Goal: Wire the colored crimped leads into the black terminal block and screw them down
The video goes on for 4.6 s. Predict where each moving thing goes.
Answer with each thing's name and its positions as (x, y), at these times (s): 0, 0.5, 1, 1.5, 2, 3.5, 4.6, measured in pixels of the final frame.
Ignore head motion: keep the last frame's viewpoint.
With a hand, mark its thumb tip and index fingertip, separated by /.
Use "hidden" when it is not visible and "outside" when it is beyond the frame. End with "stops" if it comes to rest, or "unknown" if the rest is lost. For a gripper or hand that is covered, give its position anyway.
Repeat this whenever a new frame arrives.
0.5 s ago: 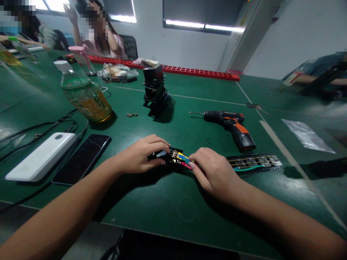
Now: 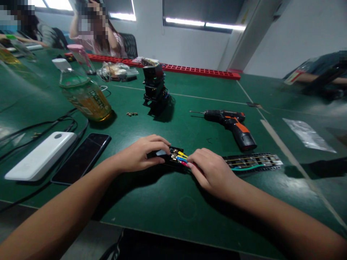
right hand: (190, 164)/(189, 165) (189, 164)/(188, 166) (189, 164)/(188, 166) (189, 164)/(188, 166) (189, 164)/(188, 167) (190, 165)/(189, 167) (205, 195)/(187, 168)

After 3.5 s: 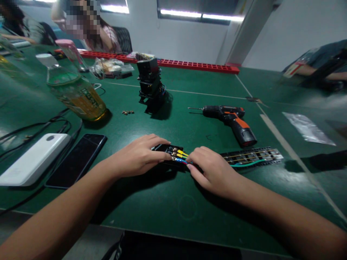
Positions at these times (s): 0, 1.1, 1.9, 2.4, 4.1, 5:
black and orange cordless drill: (230, 116) (230, 116) (230, 116) (230, 115) (235, 105) (324, 88)
bunch of colored crimped leads: (184, 158) (183, 158) (197, 164) stops
right hand: (189, 164)/(188, 166) (205, 196)/(186, 168) (225, 128)/(229, 106) (231, 120)/(238, 123) (238, 110)/(231, 112) (343, 63)/(255, 91)

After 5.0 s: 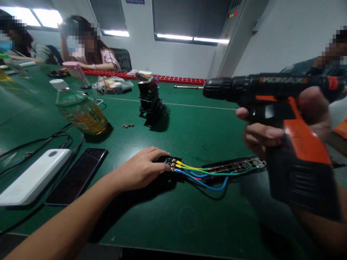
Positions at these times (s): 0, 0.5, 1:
black and orange cordless drill: (282, 112) (292, 104) hidden
right hand: (296, 92)/(237, 111) (280, 94)/(232, 112) (259, 121)/(231, 157)

